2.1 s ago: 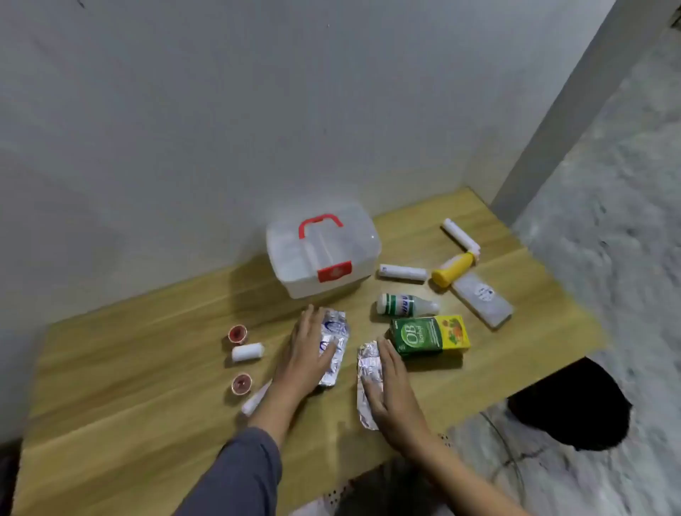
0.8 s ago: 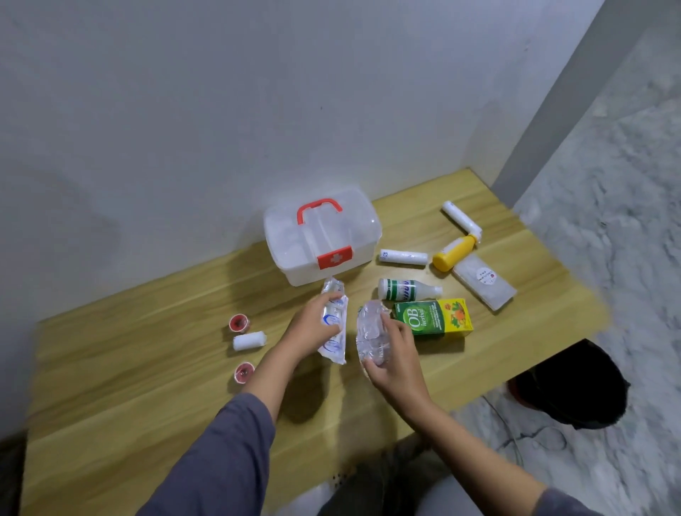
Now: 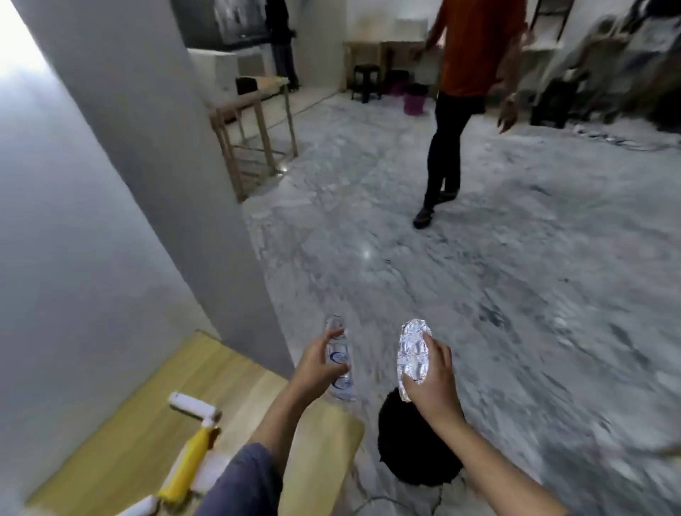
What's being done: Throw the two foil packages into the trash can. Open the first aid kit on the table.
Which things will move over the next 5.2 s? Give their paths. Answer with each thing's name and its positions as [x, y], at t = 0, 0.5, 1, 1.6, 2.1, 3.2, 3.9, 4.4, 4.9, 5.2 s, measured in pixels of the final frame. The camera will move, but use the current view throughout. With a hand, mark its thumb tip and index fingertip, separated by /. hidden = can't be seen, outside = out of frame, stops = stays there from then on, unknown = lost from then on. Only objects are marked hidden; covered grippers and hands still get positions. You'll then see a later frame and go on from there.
foil package with blue print: [338, 359] [418, 391] [439, 396] hidden hidden hidden hidden hidden hidden hidden
crinkled silver foil package: [413, 357] [459, 404] [429, 391] hidden hidden hidden hidden hidden hidden hidden
left hand: [354, 369]/[350, 335] [419, 398]/[418, 379] [421, 392]/[410, 377] [313, 341]/[295, 312] outside outside outside outside outside outside
right hand: [410, 377]/[425, 341] [457, 417]/[464, 392] [449, 407]/[461, 390] [351, 331]/[359, 300] outside/[29, 477] outside outside outside outside outside

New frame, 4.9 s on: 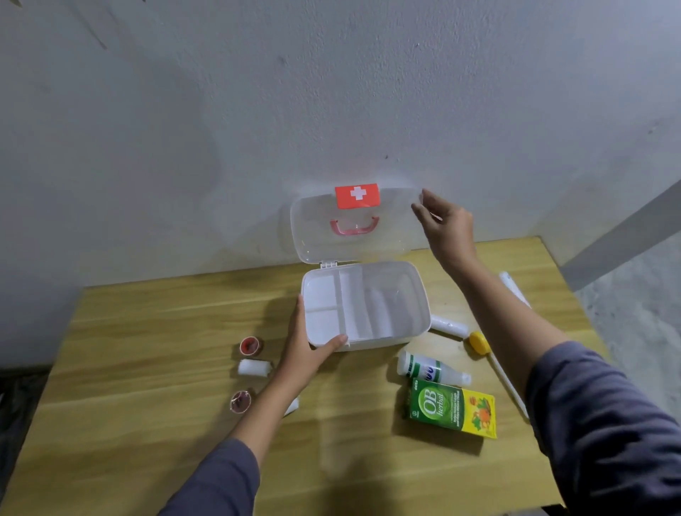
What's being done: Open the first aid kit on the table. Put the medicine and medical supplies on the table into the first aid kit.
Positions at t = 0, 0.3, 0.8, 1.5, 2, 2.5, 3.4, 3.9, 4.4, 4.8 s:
green and yellow OB Herbal box: [451, 410] [451, 410] [447, 411] [400, 292] [382, 305] [371, 297] [383, 318] stops
flat translucent packet with round label: [511, 388] [511, 388] [511, 388] [511, 388] [511, 388] [511, 388] [515, 372] [535, 377] [394, 303] [377, 291]
right hand: [414, 205]/[424, 195] [434, 337]/[443, 313] [438, 432]/[451, 386] [396, 306]/[399, 263] [385, 312]/[378, 270] [381, 304]/[367, 286] [497, 385]/[528, 366] [522, 393]/[553, 380] [400, 315]/[400, 275] [373, 308]/[369, 271]

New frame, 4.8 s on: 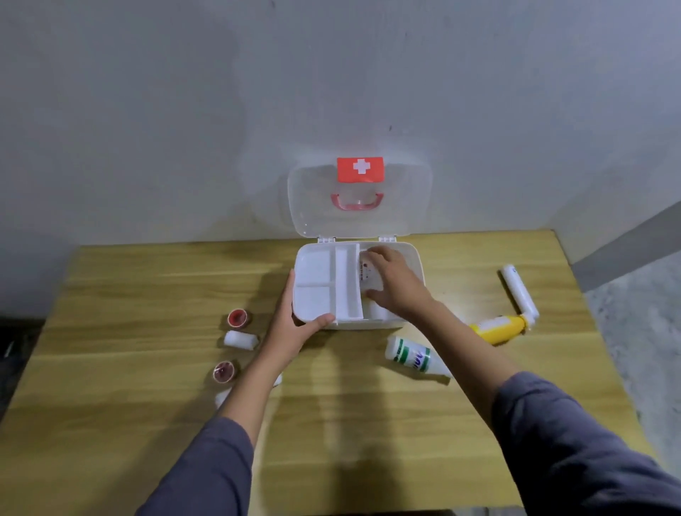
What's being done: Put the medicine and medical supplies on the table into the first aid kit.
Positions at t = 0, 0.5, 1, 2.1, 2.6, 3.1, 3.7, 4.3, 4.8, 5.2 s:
yellow bottle with white cap: [499, 329] [499, 329] hidden [407, 284] [370, 303] stops
white bottle with green label: [417, 356] [417, 356] [417, 356] [417, 356] [417, 356] [416, 358] [466, 324] [398, 287] [395, 296] [399, 303]
long wrapped white gauze roll: [519, 291] [519, 291] [519, 291] [519, 291] [519, 291] [519, 291] [519, 291] [519, 291] [519, 291] [511, 277]
right hand: [366, 290]/[365, 252] [360, 275]/[382, 259] [483, 300]/[508, 298] [391, 298]/[406, 275] [366, 309]/[375, 294] [413, 372]/[425, 349] [449, 340]/[474, 320] [405, 296]/[418, 287] [390, 297]/[390, 278] [484, 281]/[515, 269]

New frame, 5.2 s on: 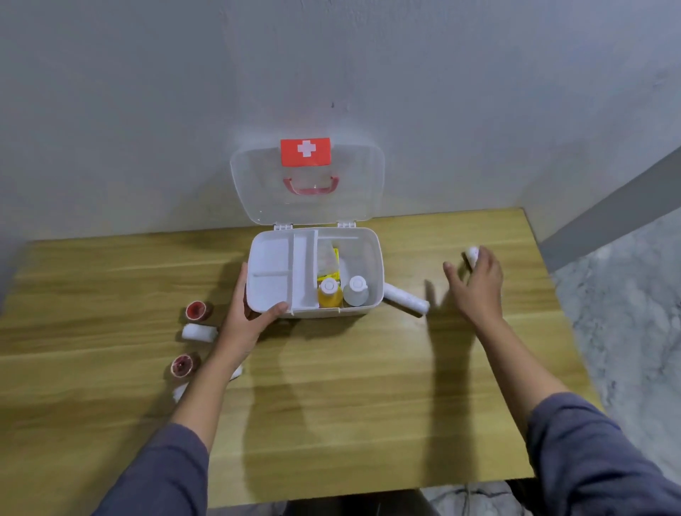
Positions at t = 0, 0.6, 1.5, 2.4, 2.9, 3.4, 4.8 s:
long wrapped white gauze roll: [475, 259] [399, 287] [364, 238] [353, 246] stops
long wrapped white gauze roll: [405, 299] [394, 299] [353, 251] [343, 260] stops
short white bandage roll: [199, 333] [199, 333] [199, 333] [199, 333] [215, 326] [230, 319] hidden
long wrapped white gauze roll: [208, 383] [208, 383] [208, 383] [208, 383] [199, 345] [216, 329] [304, 258]
left hand: [287, 304]/[249, 262] [285, 306]/[249, 264] [285, 305]/[248, 262] [233, 390]/[200, 330] [225, 344]/[213, 315] [239, 345]/[219, 310] [312, 260]/[299, 233]
right hand: [446, 264]/[479, 250] [405, 307]/[406, 283] [346, 256]/[364, 231] [381, 261]/[377, 240] stops

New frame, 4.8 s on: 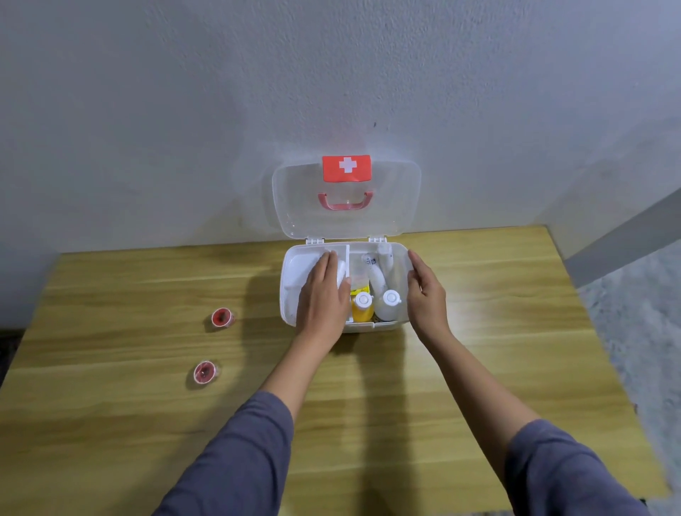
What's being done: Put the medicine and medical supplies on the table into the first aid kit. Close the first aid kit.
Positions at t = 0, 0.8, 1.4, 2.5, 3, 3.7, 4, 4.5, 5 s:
long wrapped white gauze roll: [340, 271] [330, 266] [324, 287] stops
small red tape roll: [222, 318] [222, 318] [222, 318] [308, 258] stops
small red tape roll: [205, 372] [205, 372] [211, 368] hidden [293, 271] [288, 266] stops
left hand: [345, 274]/[331, 247] [339, 280]/[333, 252] [231, 353]/[192, 337] [320, 266]/[312, 239] [299, 278]/[299, 268] [318, 325]/[287, 274] [321, 318]/[297, 272] [324, 319]/[293, 278] [324, 318]/[291, 274]
right hand: [413, 274]/[409, 252] [413, 273]/[409, 251] [413, 274]/[409, 251] [412, 277]/[409, 253] [413, 275]/[409, 252] [344, 184]/[344, 161] [354, 189]/[350, 177] [362, 320]/[355, 311] [358, 316]/[367, 291]

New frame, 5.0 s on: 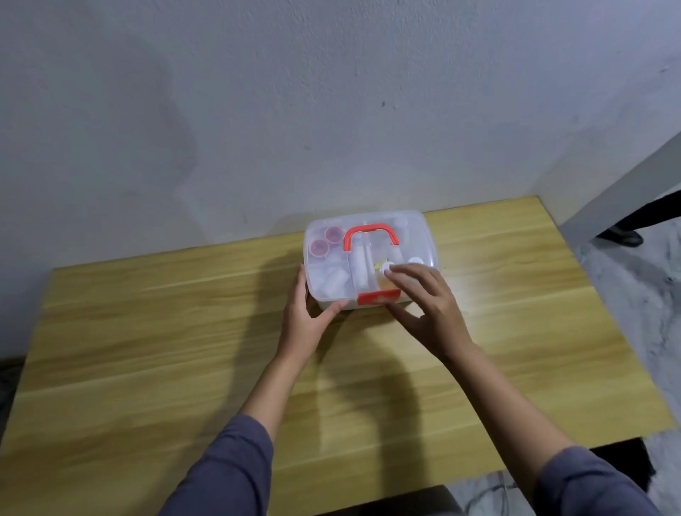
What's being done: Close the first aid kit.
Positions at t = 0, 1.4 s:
translucent first aid kit with red handle: [370, 259] [366, 234]
left hand: [346, 301]/[306, 262] [353, 255]/[309, 215]
right hand: [383, 294]/[388, 269] [393, 239]/[423, 206]

